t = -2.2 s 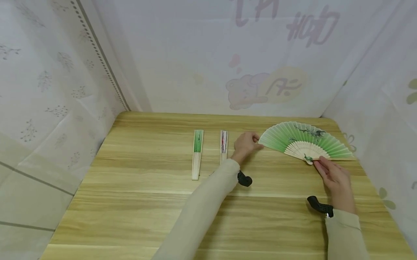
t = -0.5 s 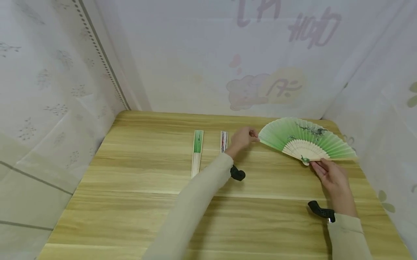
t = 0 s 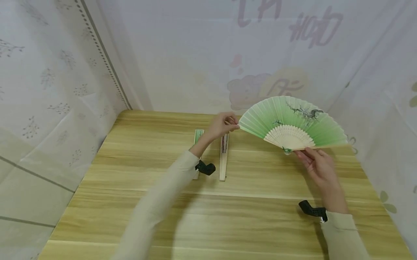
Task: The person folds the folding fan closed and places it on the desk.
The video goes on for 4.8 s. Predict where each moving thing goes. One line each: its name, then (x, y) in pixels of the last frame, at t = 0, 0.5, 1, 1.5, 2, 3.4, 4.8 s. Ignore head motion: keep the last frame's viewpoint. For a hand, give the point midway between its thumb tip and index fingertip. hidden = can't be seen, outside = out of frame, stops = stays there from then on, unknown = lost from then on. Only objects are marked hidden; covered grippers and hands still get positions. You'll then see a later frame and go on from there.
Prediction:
green folding fan with tassel: (291, 125) (250, 122) (228, 123) (227, 122) (227, 123) (226, 125) (225, 131)
left hand: (234, 126) (191, 132) (169, 133) (171, 129) (175, 123) (186, 111) (206, 106)
right hand: (302, 149) (264, 145) (244, 145) (241, 142) (239, 140) (233, 138) (226, 140)

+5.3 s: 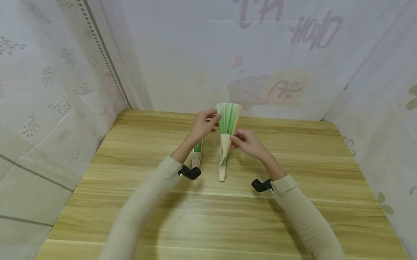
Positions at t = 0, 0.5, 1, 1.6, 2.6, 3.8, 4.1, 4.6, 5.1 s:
green folding fan with tassel: (226, 131) (227, 130) (227, 132) (228, 134) (228, 135) (227, 139) (231, 138) (241, 144) (247, 150)
left hand: (216, 117) (214, 121) (215, 120) (218, 123) (219, 128) (222, 132) (223, 138) (233, 148) (239, 153)
right hand: (226, 140) (227, 138) (225, 140) (225, 141) (223, 141) (223, 139) (228, 137) (237, 142) (243, 150)

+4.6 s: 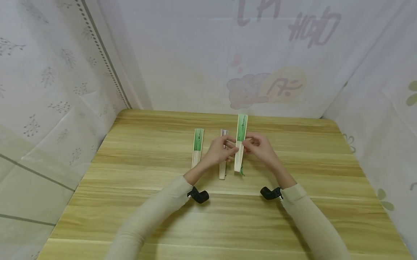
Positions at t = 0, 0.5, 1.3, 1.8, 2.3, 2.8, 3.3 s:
green folding fan with tassel: (240, 142) (246, 148) (248, 153) (251, 154) stops
left hand: (233, 146) (239, 151) (241, 156) (243, 157) stops
right hand: (237, 141) (243, 148) (246, 154) (249, 154) (250, 156) stops

